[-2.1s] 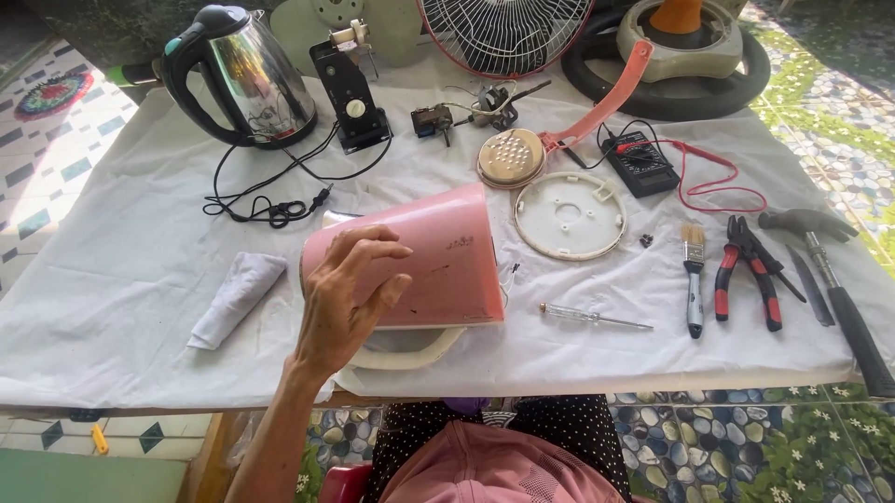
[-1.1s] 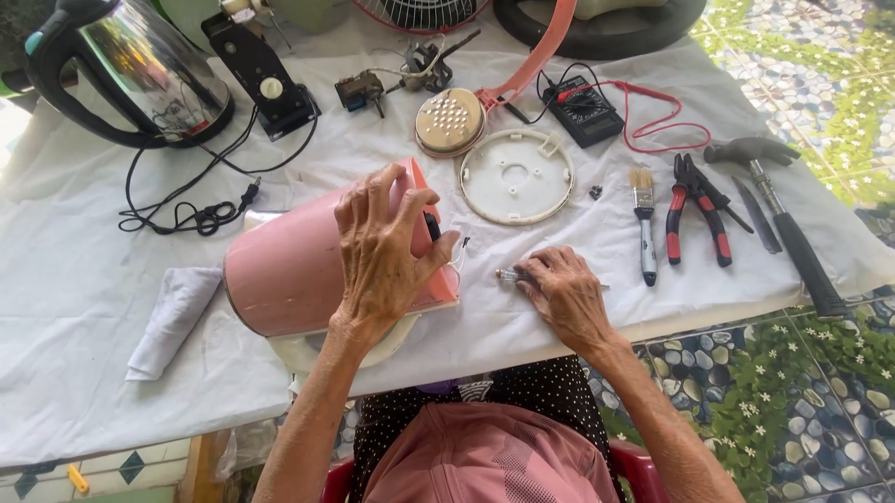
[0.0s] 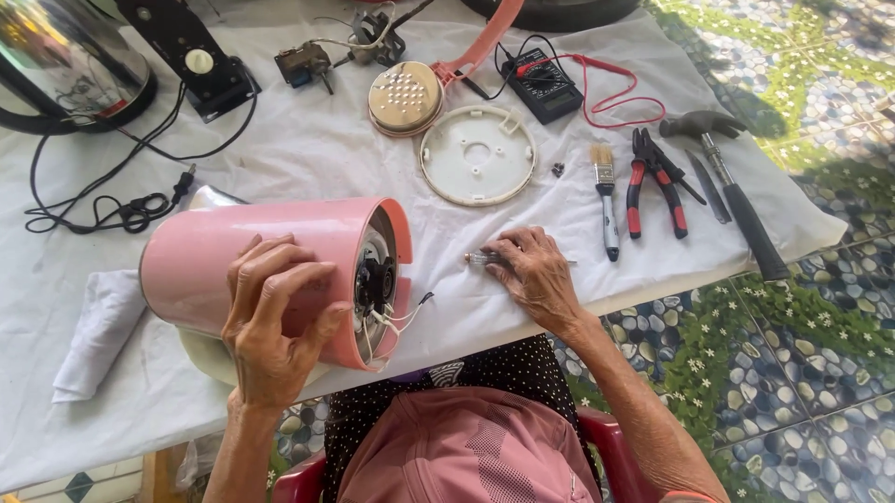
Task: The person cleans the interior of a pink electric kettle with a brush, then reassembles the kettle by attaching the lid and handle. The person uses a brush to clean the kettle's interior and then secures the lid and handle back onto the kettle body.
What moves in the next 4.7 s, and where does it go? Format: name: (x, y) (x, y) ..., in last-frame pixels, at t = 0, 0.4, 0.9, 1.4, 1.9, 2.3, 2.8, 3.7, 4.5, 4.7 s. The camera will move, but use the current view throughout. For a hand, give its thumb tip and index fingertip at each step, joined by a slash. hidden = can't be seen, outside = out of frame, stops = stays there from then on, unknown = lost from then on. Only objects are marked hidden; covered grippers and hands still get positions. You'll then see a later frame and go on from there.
pink electric kettle body: (277, 279) (275, 278) (271, 289) (276, 281) (273, 290) (266, 271) (270, 247) (255, 259) (253, 250) (264, 237)
small black-handled paintbrush: (607, 200) (605, 194) (541, 195) (446, 255) (440, 266) (439, 250) (442, 234) (416, 237) (460, 214) (498, 201)
left hand: (351, 301)/(327, 266) (335, 318)/(315, 295) (374, 363)/(318, 321) (356, 369)/(319, 356) (338, 374)/(309, 375) (329, 364)/(302, 359) (327, 333)/(280, 355) (284, 354)/(244, 369) (290, 338)/(252, 358) (318, 318)/(273, 345)
right hand: (486, 264)/(486, 251) (605, 231)/(616, 203) (564, 211)/(572, 195) (485, 262)/(489, 243) (475, 278)/(478, 259) (467, 268)/(468, 253) (462, 254)/(461, 231) (430, 249)/(422, 243) (473, 226)/(467, 221) (500, 227)/(490, 219)

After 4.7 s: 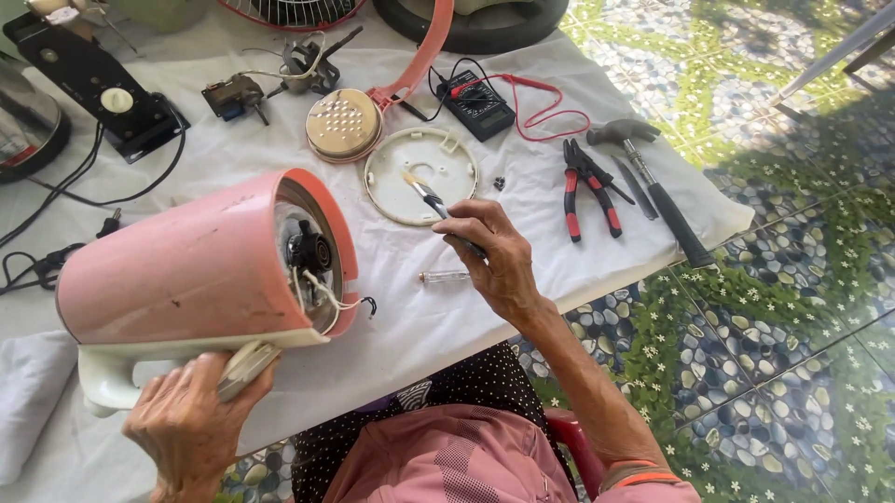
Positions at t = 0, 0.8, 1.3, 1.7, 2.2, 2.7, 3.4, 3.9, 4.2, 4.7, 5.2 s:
pink electric kettle body: (204, 270) (212, 263) (218, 246) (229, 246) (228, 253) (228, 252) (230, 256) stops
small black-handled paintbrush: (442, 211) (479, 209) (493, 200) (501, 205) stops
left hand: (271, 348)/(223, 383) (297, 347)/(258, 365) (252, 358)/(228, 320) (228, 328)/(144, 306) (228, 324)/(123, 320) (226, 325)/(123, 317) (223, 326)/(125, 320) (222, 324)/(126, 323) (219, 317)/(125, 322) (225, 321)/(132, 324) (227, 323)/(134, 323)
right hand: (448, 236)/(436, 228) (481, 247)/(478, 231) (514, 228)/(499, 214) (512, 233)/(502, 217) (506, 234)/(499, 216) (505, 234)/(498, 216) (503, 236)/(498, 218) (511, 227)/(534, 169) (506, 219)/(554, 106) (453, 289)/(442, 259) (451, 289)/(442, 267)

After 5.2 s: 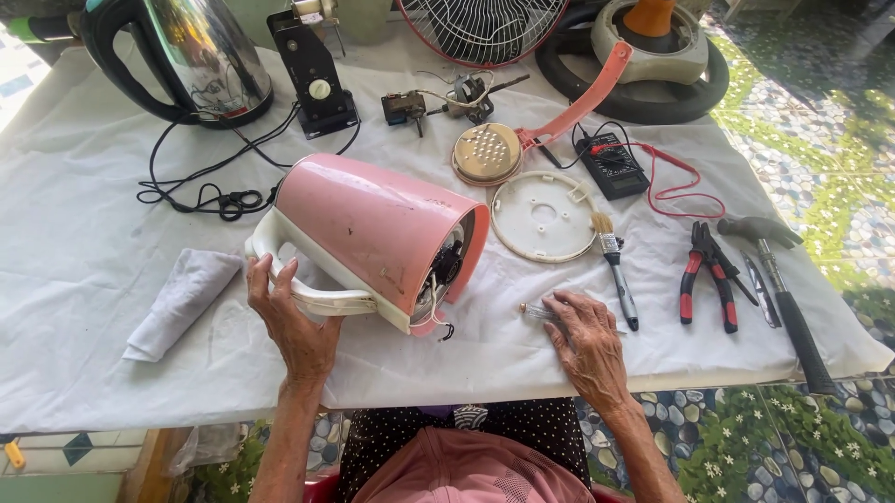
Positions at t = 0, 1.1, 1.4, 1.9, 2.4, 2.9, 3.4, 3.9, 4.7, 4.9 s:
pink electric kettle body: (379, 235) (379, 235) (379, 235) (374, 229) (371, 246) (372, 264) (377, 263) (373, 266) (369, 266) (370, 259)
left hand: (356, 286)/(296, 261) (329, 279)/(295, 259) (331, 282)/(296, 265) (375, 300)/(372, 290) (372, 349)/(375, 326) (378, 368)/(367, 345) (363, 351)/(351, 336) (372, 363)/(357, 346) (394, 357)/(370, 352) (394, 355)/(371, 343)
right hand: (546, 324)/(544, 301) (563, 315)/(560, 295) (561, 320)/(565, 299) (564, 319)/(566, 309) (565, 316)/(566, 305) (567, 317)/(567, 306) (562, 314)/(561, 302) (566, 314)/(568, 304) (611, 301)/(615, 283) (651, 284)/(657, 273)

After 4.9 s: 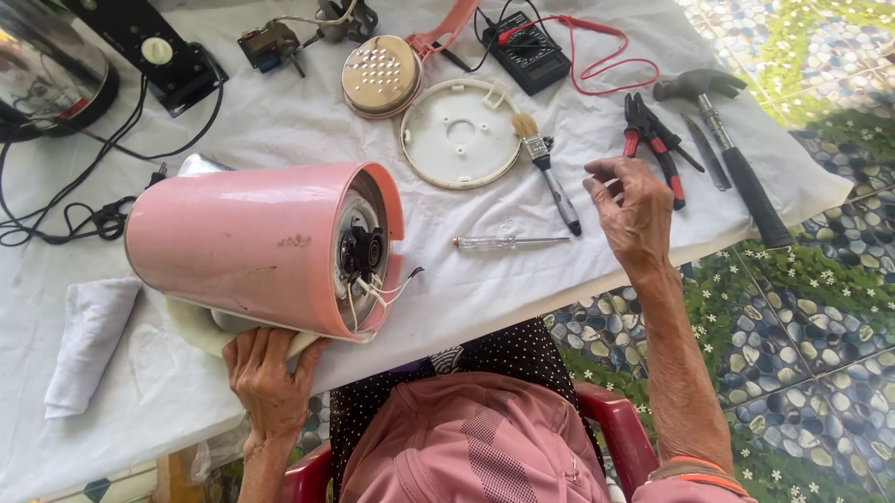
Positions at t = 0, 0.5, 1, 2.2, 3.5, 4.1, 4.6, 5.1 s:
pink electric kettle body: (263, 247) (261, 259) (264, 258) (278, 169) (273, 198) (255, 200) stops
small black-handled paintbrush: (547, 170) (522, 195) (439, 261) (478, 175) (368, 181) (359, 113) (196, 249) (245, 204)
left hand: (323, 340)/(297, 334) (320, 348)/(299, 343) (321, 340)/(301, 341) (283, 215)/(251, 196) (219, 141)/(197, 89) (184, 121)/(186, 84) stops
right hand: (581, 183)/(584, 169) (553, 223)/(541, 203) (460, 258)/(435, 245) (515, 201)/(503, 164) (403, 195)/(400, 178) (377, 111)/(394, 92) (216, 266)/(211, 249) (266, 201)/(273, 192)

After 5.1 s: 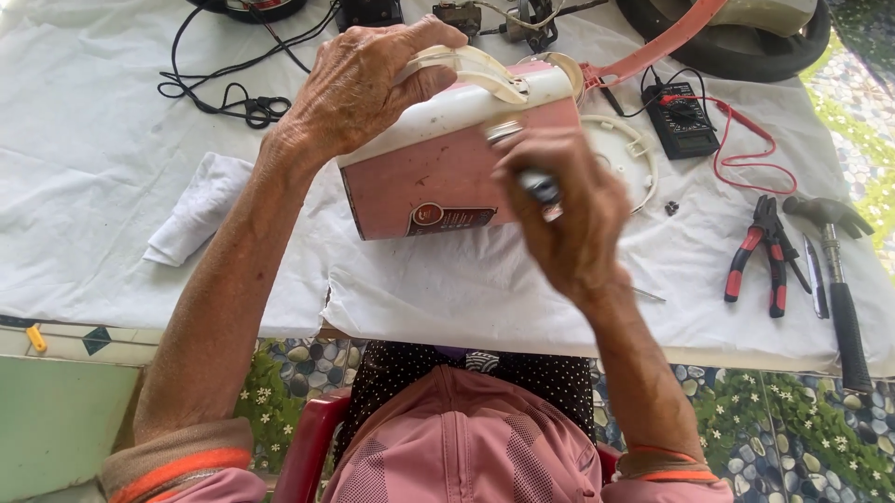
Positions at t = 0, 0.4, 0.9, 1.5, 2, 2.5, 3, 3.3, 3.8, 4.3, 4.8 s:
pink electric kettle body: (459, 156) (458, 153) (457, 152) (461, 158) (465, 158) (468, 145) (452, 168) (450, 191) (455, 169) (461, 150) (485, 191)
small black-handled paintbrush: (523, 161) (488, 173) (411, 237) (470, 238) (696, 238) (678, 247) stops
left hand: (455, 67)/(456, 42) (454, 68)/(458, 43) (453, 71)/(456, 45) (458, 71)/(459, 49) (464, 93)/(424, 65) (451, 147)/(431, 96) (458, 281)/(450, 250) (457, 316)/(451, 300) (452, 287)/(447, 257) (198, 316)/(298, 204) (260, 242)/(242, 224)
right hand: (513, 163)/(524, 159) (478, 181)/(482, 176) (423, 268)/(416, 254) (477, 277)/(473, 269) (660, 231)/(661, 217) (649, 260)/(643, 236) (638, 261)/(637, 240) (630, 266)/(633, 243) (546, 233)/(568, 202) (560, 182)/(570, 162) (567, 242)/(583, 226)

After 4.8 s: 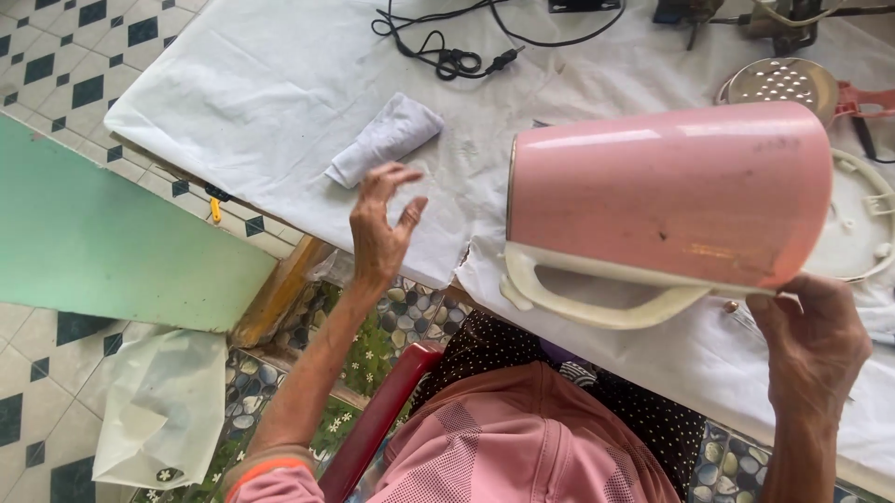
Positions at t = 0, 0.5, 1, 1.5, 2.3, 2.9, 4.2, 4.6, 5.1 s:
pink electric kettle body: (666, 203) (680, 222) (670, 230) (654, 181) (690, 102) (683, 102) (669, 137) (627, 163) (635, 184)
perforated metal kettle lid with pink handle strip: (842, 101) (842, 101) (842, 101) (842, 101) (842, 101) (848, 102) outside outside (750, 143)
left hand: (425, 189)/(415, 168) (402, 128)/(386, 139) (391, 164)/(392, 126) (528, 302)/(523, 240) (572, 118)/(566, 68) (558, 145)/(548, 85) (552, 218)/(537, 168) (532, 244)/(521, 207) (525, 278)/(509, 240)
right hand: (754, 290)/(781, 278) (746, 321)/(773, 303) (739, 322)/(767, 303) (756, 271)/(782, 265) outside outside outside outside outside/(846, 55)

